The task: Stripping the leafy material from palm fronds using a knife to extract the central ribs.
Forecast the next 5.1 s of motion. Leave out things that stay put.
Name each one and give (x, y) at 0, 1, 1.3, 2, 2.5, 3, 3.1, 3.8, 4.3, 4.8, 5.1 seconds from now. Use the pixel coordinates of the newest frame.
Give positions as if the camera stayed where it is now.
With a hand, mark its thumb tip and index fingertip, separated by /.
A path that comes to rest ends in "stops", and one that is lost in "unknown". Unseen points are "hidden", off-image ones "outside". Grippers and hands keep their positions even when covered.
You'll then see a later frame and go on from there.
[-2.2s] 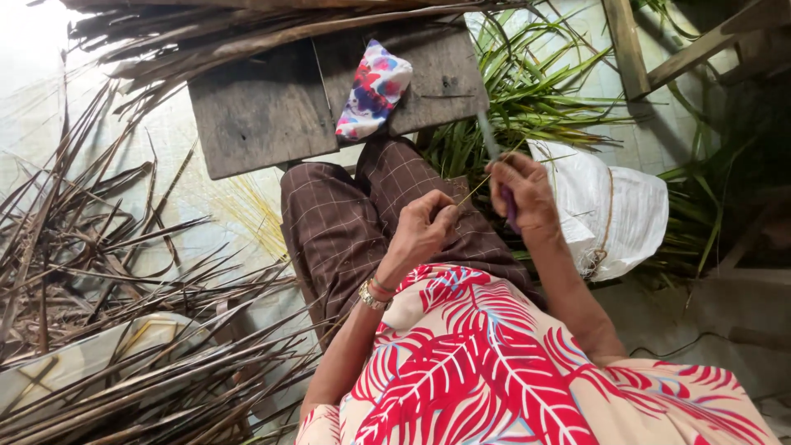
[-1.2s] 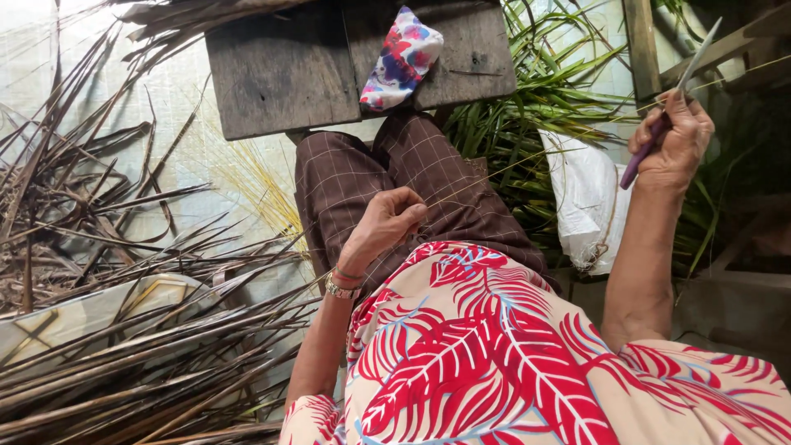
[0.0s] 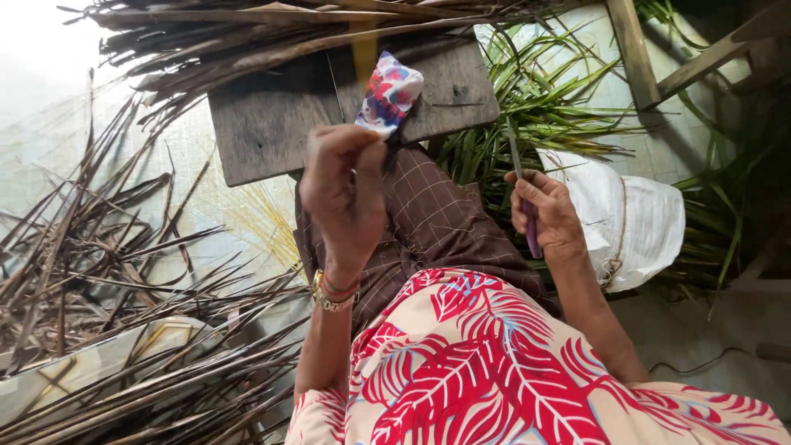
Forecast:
purple-handled knife: (522, 185) (511, 192) (508, 198) (534, 179) (519, 178) (526, 187) (504, 200) (503, 199) (576, 174) (475, 216) (467, 209)
thin yellow palm rib: (366, 74) (433, 216) (424, 251) (422, 256) (426, 258) (423, 256) (422, 255) (422, 270) (423, 265) (426, 243) (422, 248)
left hand: (376, 142)/(378, 136) (472, 232)/(477, 221) (486, 206)/(488, 204) (475, 217)/(473, 221) (472, 217)/(470, 221) (464, 220)/(468, 225) (462, 221)/(466, 225) (464, 230)/(468, 237) (457, 230)/(459, 236) (456, 216)/(457, 219) (447, 222)/(451, 227)
right hand: (520, 181)/(512, 176) (509, 188)/(502, 184) (509, 201)/(505, 196) (528, 177)/(525, 177) (518, 170)/(520, 171) (518, 183)/(519, 182) (503, 198)/(503, 194) (503, 195)/(502, 195) (566, 163)/(567, 170) (467, 212)/(469, 210) (464, 211)/(462, 208)

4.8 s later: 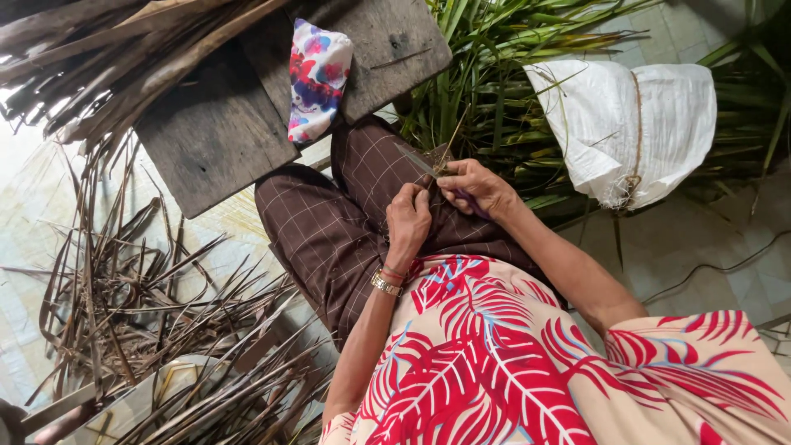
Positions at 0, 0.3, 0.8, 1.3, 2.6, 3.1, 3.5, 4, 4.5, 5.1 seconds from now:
purple-handled knife: (446, 184) (437, 178) (448, 176) (456, 169) (424, 173) (423, 171) (420, 180) (445, 156) (432, 178) (429, 174)
thin yellow palm rib: (402, 229) (400, 234) (399, 238) (403, 226) (393, 238) (389, 257) (383, 286) (375, 270) (408, 229) (405, 237)
left hand: (424, 193)/(427, 194) (418, 200)/(424, 203) (413, 206)/(419, 209) (414, 194)/(421, 198) (400, 213)/(410, 217) (392, 235)/(402, 239) (386, 265)/(398, 270) (378, 259)/(389, 264) (416, 204)/(428, 210) (408, 217)/(416, 220)
right hand: (437, 183)/(438, 179) (434, 180)/(432, 177) (440, 176)/(443, 173) (456, 184)/(457, 162) (433, 179)/(431, 173) (431, 178)/(430, 173) (427, 181)/(426, 177) (451, 159)/(446, 160) (437, 188)/(436, 174) (436, 181)/(435, 173)

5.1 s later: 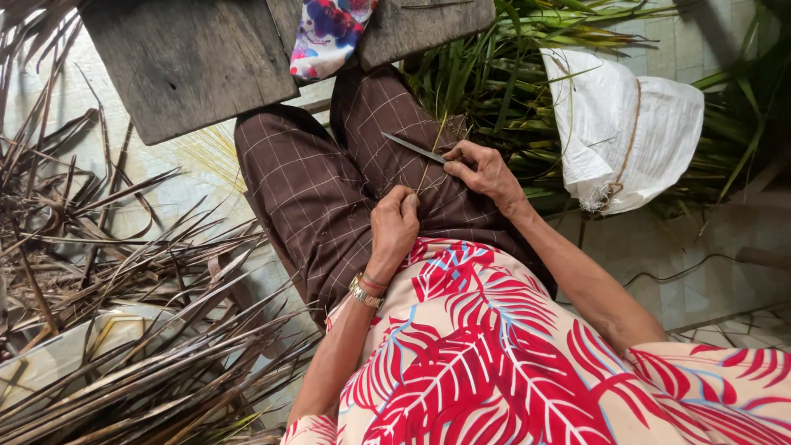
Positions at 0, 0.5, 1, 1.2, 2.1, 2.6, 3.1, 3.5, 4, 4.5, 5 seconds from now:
purple-handled knife: (440, 159) (445, 150) (440, 164) (442, 160) (437, 163) (436, 165) (437, 156) (436, 157) (483, 127) (532, 110) (605, 100)
thin yellow palm rib: (403, 220) (371, 264) (410, 204) (409, 205) (408, 193) (403, 208) (393, 234) (376, 262) (379, 246) (399, 236) (414, 218)
left hand: (412, 199)/(418, 204) (377, 252)/(383, 254) (423, 179)/(425, 181) (422, 180)/(427, 184) (414, 173)/(426, 182) (410, 187)/(420, 194) (398, 216)/(406, 223) (381, 245)/(389, 254) (384, 248)/(389, 253) (408, 229)/(411, 228) (395, 234)/(394, 232)
right hand: (446, 169)/(447, 160) (451, 158)/(450, 153) (447, 172)/(447, 161) (448, 167)/(449, 158) (441, 170)/(444, 162) (438, 171)/(442, 162) (439, 165)/(443, 158) (438, 162)/(441, 157) (474, 137)/(468, 136) (508, 121)/(507, 132) (577, 101)/(578, 116)

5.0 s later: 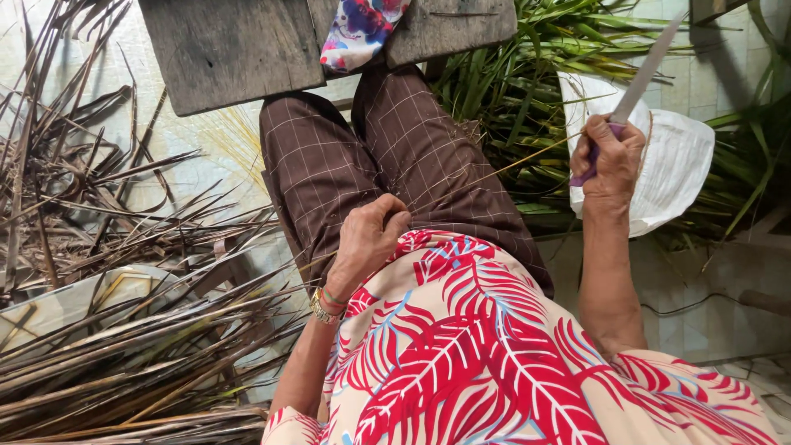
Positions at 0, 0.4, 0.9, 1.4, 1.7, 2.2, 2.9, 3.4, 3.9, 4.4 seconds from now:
purple-handled knife: (622, 114) (671, 114) (658, 158) (548, 142) (508, 155) (501, 150) (493, 142) (471, 169) (491, 152) (542, 143)
thin yellow palm rib: (426, 205) (421, 205) (454, 126) (394, 145) (413, 131) (453, 124) (503, 121) (508, 122) (519, 116) (536, 130)
left hand: (407, 217)/(407, 216) (398, 216)/(394, 216) (401, 165)/(385, 130) (453, 146)/(452, 126) (458, 147)/(467, 134) (453, 172)/(463, 161) (459, 196)/(468, 188) (455, 183)/(461, 184) (454, 188)/(460, 195) (456, 198)/(461, 203)
right hand: (595, 112)/(595, 127) (641, 115)/(640, 127) (654, 140)/(644, 150) (541, 128)/(532, 146) (498, 147)/(491, 175) (497, 159)/(495, 149) (486, 158)/(482, 141) (465, 178)/(462, 161) (489, 163)/(480, 155) (533, 135)/(523, 126)

